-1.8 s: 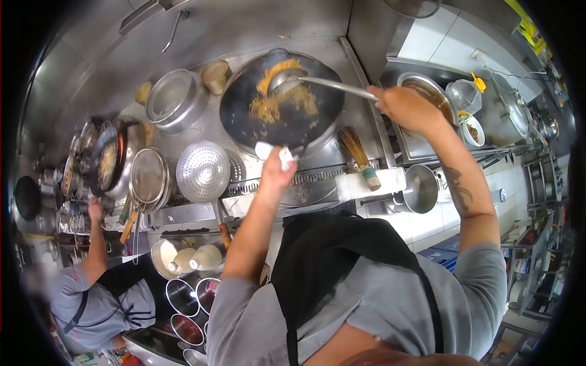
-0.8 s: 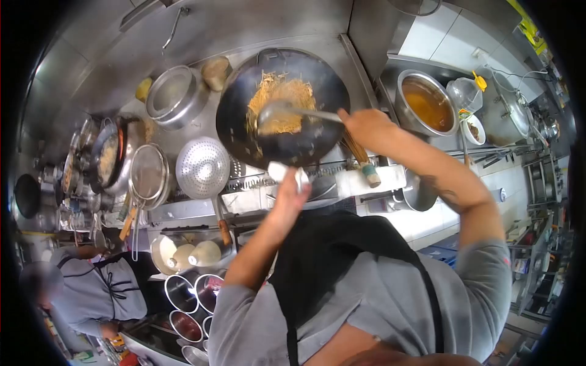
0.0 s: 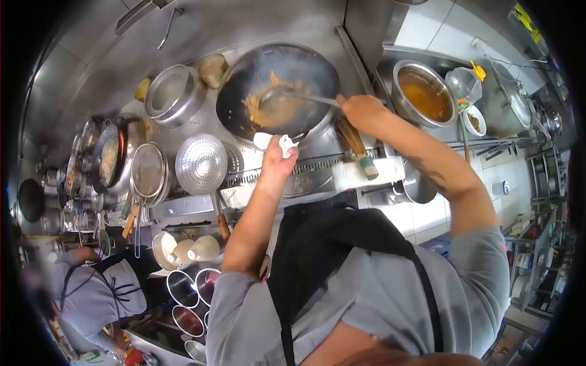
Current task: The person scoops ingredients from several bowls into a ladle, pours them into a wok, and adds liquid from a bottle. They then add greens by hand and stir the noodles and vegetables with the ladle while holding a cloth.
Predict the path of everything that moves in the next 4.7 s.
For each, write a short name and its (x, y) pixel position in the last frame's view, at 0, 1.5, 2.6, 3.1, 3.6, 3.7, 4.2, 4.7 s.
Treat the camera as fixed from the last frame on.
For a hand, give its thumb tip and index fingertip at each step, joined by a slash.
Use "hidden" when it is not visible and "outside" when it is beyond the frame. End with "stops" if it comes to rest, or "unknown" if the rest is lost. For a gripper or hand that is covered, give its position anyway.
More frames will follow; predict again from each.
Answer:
black wok: (278, 96) (278, 95) (268, 86) (278, 109) (276, 93) (279, 105) (276, 95) (277, 108)
long-handled steel ladle: (300, 97) (292, 84) (293, 82) (295, 107) (295, 91) (295, 94) (288, 81) (298, 72)
white cloth: (275, 143) (273, 149) (269, 131) (286, 178) (274, 143) (283, 177) (273, 150) (282, 180)
stir-fried noodles: (275, 104) (274, 87) (265, 93) (273, 94) (268, 104) (271, 90) (272, 100) (264, 73)
left hand: (288, 152)/(291, 149) (280, 147)/(284, 145) (278, 128)/(280, 127) (291, 157)/(293, 157) (284, 150)/(288, 144) (286, 161)/(290, 159) (282, 150)/(285, 149) (284, 163)/(288, 162)
right hand: (353, 116)/(347, 106) (363, 110)/(348, 92) (339, 90)/(335, 84) (356, 112)/(350, 102) (347, 110)/(337, 97) (351, 116)/(340, 101) (356, 104)/(342, 85) (360, 93)/(352, 78)

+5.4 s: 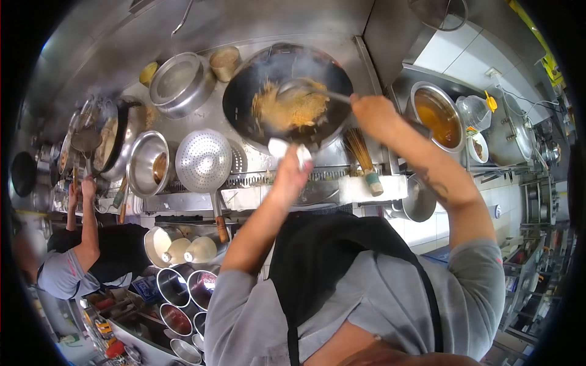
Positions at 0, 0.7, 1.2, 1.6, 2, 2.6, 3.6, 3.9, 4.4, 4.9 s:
black wok: (287, 98) (297, 111) (299, 108) (295, 105) (286, 87) (290, 101) (290, 106) (285, 90) (282, 84) (280, 93)
long-handled steel ladle: (316, 91) (318, 114) (319, 96) (321, 100) (342, 77) (318, 100) (324, 106) (347, 95) (323, 78) (311, 98)
white cloth: (288, 151) (293, 186) (288, 165) (290, 171) (279, 135) (287, 153) (286, 171) (277, 139) (278, 136) (277, 143)
stir-fried noodles: (291, 104) (299, 101) (300, 107) (294, 91) (284, 91) (295, 115) (289, 93) (284, 90) (275, 92) (276, 104)
left hand: (297, 148)/(298, 146) (300, 169)/(304, 168) (302, 167)/(304, 164) (296, 168)/(299, 167) (288, 130)/(288, 130) (291, 140)/(295, 140) (297, 171)/(297, 169) (286, 135)/(287, 136) (288, 131)/(287, 131) (287, 137)/(287, 136)
right hand: (364, 114)/(363, 108) (376, 138)/(370, 127) (384, 129)/(378, 114) (375, 140)/(370, 126) (371, 104)/(370, 96) (381, 126)/(372, 108) (377, 149)/(377, 140) (384, 138)/(384, 128) (333, 114)/(332, 115) (378, 132)/(374, 116)

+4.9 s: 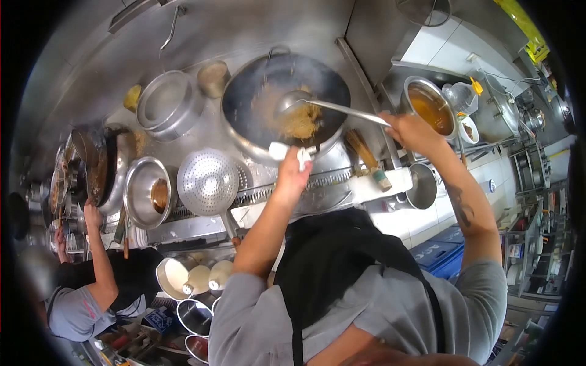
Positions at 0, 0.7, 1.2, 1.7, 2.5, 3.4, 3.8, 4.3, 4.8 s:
black wok: (287, 102) (302, 121) (288, 98) (284, 96) (301, 107) (300, 114) (289, 98) (291, 107) (300, 112)
long-handled steel ladle: (322, 105) (341, 108) (320, 101) (309, 99) (342, 124) (340, 105) (338, 70) (312, 102) (324, 115)
white cloth: (289, 154) (306, 194) (289, 145) (287, 146) (300, 155) (300, 180) (286, 146) (296, 156) (296, 167)
stir-fried noodles: (287, 114) (301, 86) (285, 103) (280, 106) (309, 118) (301, 104) (297, 95) (289, 109) (303, 123)
left hand: (299, 147)/(299, 145) (311, 178)/(313, 177) (297, 139)/(296, 139) (296, 141)/(294, 140) (311, 147)/(313, 146) (305, 174)/(311, 174) (295, 140)/(294, 141) (303, 151)/(305, 150) (304, 167)/(309, 163)
right hand: (391, 132)/(384, 117) (397, 142)/(392, 129) (352, 133)/(349, 128) (347, 126)/(343, 125) (412, 145)/(401, 128) (393, 139)/(388, 126) (402, 109)/(396, 92) (366, 120)/(362, 111) (387, 135)/(375, 117)

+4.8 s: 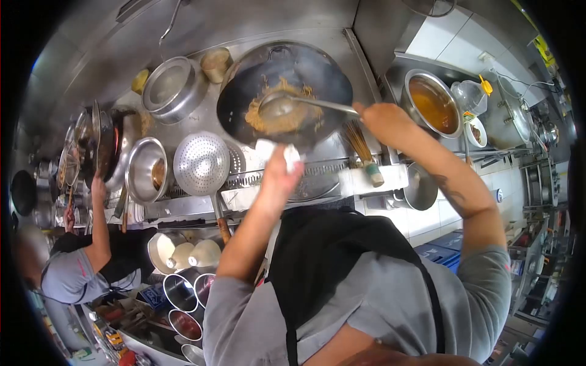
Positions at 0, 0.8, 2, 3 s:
black wok: (285, 99) (283, 101) (281, 85) (286, 96)
long-handled steel ladle: (304, 102) (318, 124) (325, 62) (323, 105)
white cloth: (277, 153) (279, 154) (274, 134) (280, 150)
stir-fried noodles: (282, 110) (281, 105) (280, 86) (281, 98)
left hand: (286, 153)/(292, 150) (287, 145)/(291, 146) (282, 128)/(282, 128) (291, 149)/(292, 149)
right hand: (371, 125)/(359, 106) (395, 138)/(385, 122) (356, 93)/(357, 89) (381, 135)/(375, 121)

